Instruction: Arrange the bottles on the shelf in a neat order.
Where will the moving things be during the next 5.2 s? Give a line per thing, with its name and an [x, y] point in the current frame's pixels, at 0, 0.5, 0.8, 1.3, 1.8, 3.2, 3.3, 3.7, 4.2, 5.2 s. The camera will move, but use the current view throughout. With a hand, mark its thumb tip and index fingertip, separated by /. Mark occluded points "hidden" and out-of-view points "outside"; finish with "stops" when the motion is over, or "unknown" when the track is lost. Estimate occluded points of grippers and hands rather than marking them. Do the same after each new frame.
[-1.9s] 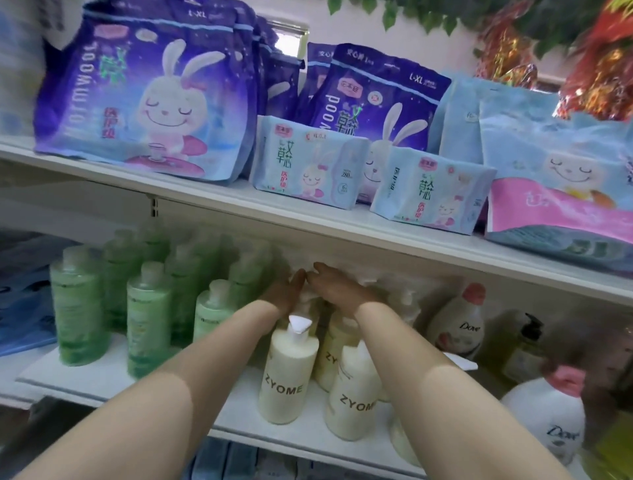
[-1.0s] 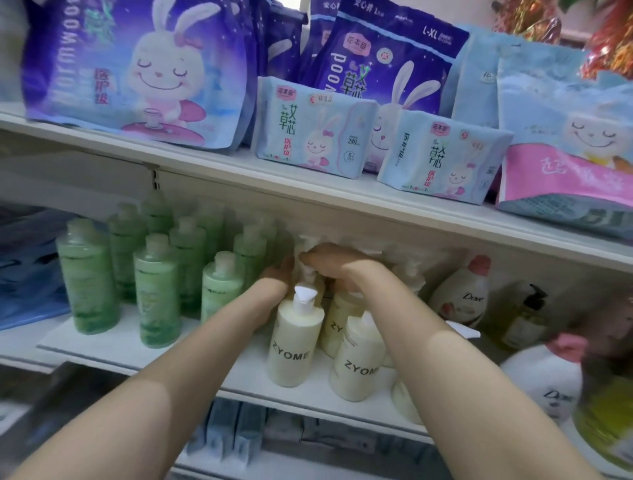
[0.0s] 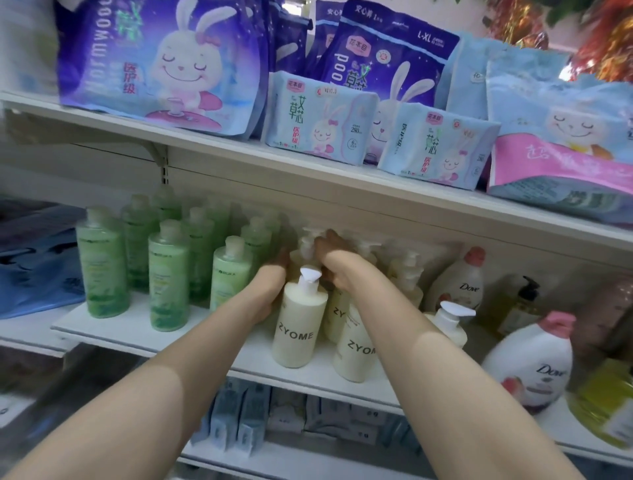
cream ZYOME pump bottle: [299, 321] [298, 321] [300, 315] [292, 307] [293, 307] [285, 303] stops
cream ZYOME pump bottle: [356, 342] [356, 342] [356, 342] [356, 342] [356, 342] [358, 326] [359, 325] [354, 322] [357, 325] [354, 328]
left hand: [285, 248]/[303, 264] [287, 312]/[293, 302] [283, 353]/[280, 314] [281, 351]/[275, 310] [278, 357]/[273, 309] [351, 363]/[347, 324] [350, 363]/[345, 322] [331, 363]/[333, 319] [343, 337]/[338, 300] [344, 276]/[353, 288]
right hand: [310, 240]/[315, 238] [317, 291]/[316, 289] [285, 353]/[310, 317] [281, 346]/[302, 315] [284, 345]/[306, 314] [347, 356]/[370, 333] [345, 355]/[370, 335] [342, 354]/[368, 330] [370, 337]/[378, 312] [369, 260]/[365, 267]

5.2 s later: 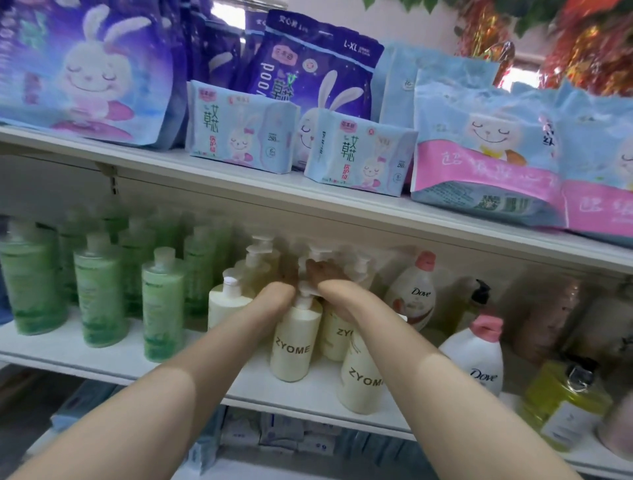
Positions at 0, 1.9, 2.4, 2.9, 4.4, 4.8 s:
cream ZYOME pump bottle: [365, 369] [365, 369] [365, 369] [365, 369] [362, 355] [353, 342]
right hand: [310, 267]/[311, 274] [303, 270]/[298, 280] [313, 267]/[317, 270] [328, 303]/[306, 303] [355, 389]/[373, 354] [348, 374]/[365, 340]

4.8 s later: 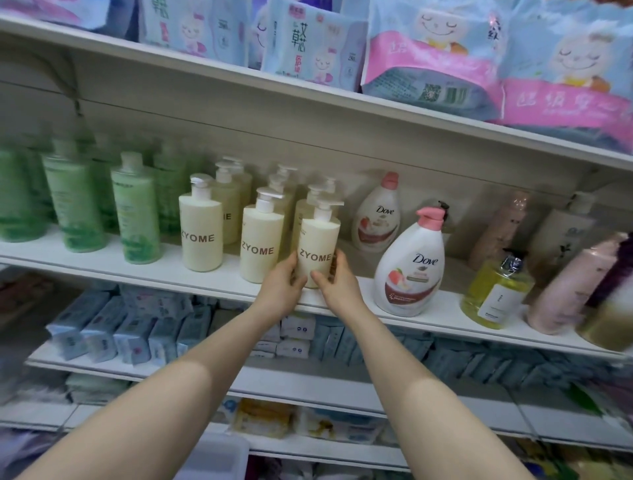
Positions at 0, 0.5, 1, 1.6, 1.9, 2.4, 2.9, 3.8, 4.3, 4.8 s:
left hand: [305, 276]/[305, 248] [306, 281]/[300, 244] [305, 282]/[300, 245] [309, 276]/[302, 249] [306, 277]/[304, 251] [305, 288]/[302, 255] [301, 292]/[303, 260] [324, 170]/[316, 190] [322, 177]/[312, 198] [324, 182]/[315, 201]
right hand: [313, 273]/[330, 246] [312, 276]/[325, 252] [310, 272]/[324, 251] [310, 271]/[323, 250] [314, 274]/[324, 252] [312, 281]/[328, 256] [313, 286]/[328, 259] [336, 194]/[326, 198] [334, 195]/[321, 204] [347, 199]/[334, 206]

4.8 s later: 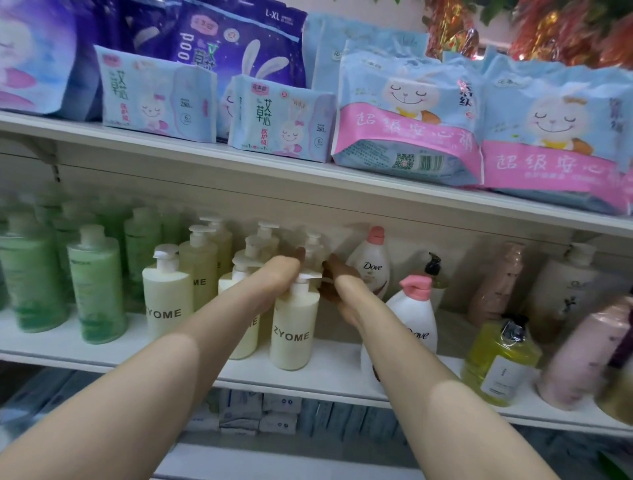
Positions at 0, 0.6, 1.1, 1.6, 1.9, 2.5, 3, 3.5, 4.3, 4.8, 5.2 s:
white Dove bottle with pink pump: [408, 327] [408, 327] [408, 327] [408, 327] [408, 327] [390, 324] [370, 316] [358, 310] [363, 316] [371, 322] [373, 327]
left hand: [302, 246]/[295, 263] [284, 305]/[287, 296] [287, 320]/[296, 308] [292, 333]/[297, 314] [299, 371]/[301, 350] [395, 384]/[373, 340] [373, 368]/[358, 333] [357, 359]/[343, 335] [357, 366]/[347, 339] [367, 356]/[358, 331] [366, 259]/[367, 269]
right hand: [330, 259]/[316, 267] [317, 314]/[304, 310] [319, 318]/[313, 311] [311, 326]/[317, 311] [326, 370]/[333, 338] [406, 387]/[432, 345] [381, 372]/[397, 339] [366, 364]/[384, 332] [370, 366]/[390, 335] [389, 378]/[389, 341] [411, 276]/[402, 262]

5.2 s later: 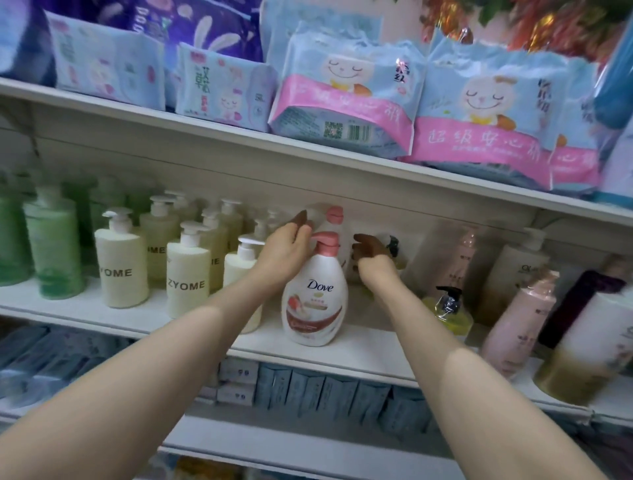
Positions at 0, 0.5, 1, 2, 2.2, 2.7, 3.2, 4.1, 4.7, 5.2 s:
white Dove bottle with pink pump: [333, 236] [329, 246] [328, 246] [311, 252] stops
left hand: [306, 226]/[310, 238] [320, 221]/[315, 217] [319, 232]/[322, 233] [305, 241]/[305, 242] [311, 230]/[311, 239] [300, 264]/[307, 281] [297, 260]/[307, 272] [306, 263]/[306, 257] [393, 265]/[386, 243] [406, 271]/[396, 250]
right hand: [359, 250]/[353, 237] [338, 227]/[346, 217] [322, 241]/[335, 234] [327, 262]/[330, 249] [332, 252]/[331, 248] [353, 272]/[334, 279] [358, 269]/[342, 279] [350, 258]/[345, 254] [412, 259]/[406, 242] [442, 255]/[426, 247]

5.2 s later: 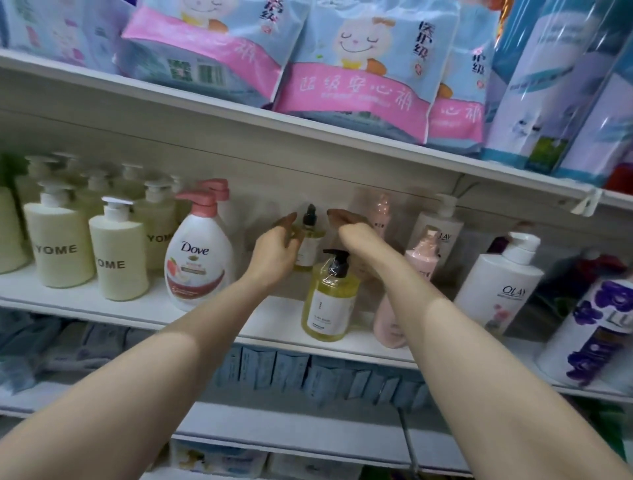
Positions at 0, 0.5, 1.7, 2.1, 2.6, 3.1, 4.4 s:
small yellow bottle with black pump: [306, 241] [309, 241] [290, 263] [290, 264] [285, 256] stops
wrapped yellow bottle with black pump: [330, 298] [330, 298] [330, 298] [330, 298] [329, 296] [319, 295] [280, 285]
left hand: [297, 235]/[293, 214] [304, 229]/[304, 213] [276, 262]/[275, 260] [284, 264]/[277, 256] [331, 290]/[312, 263] [309, 310]/[297, 273] [267, 310]/[266, 284]
right hand: [336, 219]/[326, 212] [311, 223]/[319, 213] [307, 250]/[305, 248] [320, 221]/[312, 232] [349, 266]/[359, 260] [308, 314]/[331, 275] [268, 306]/[297, 277]

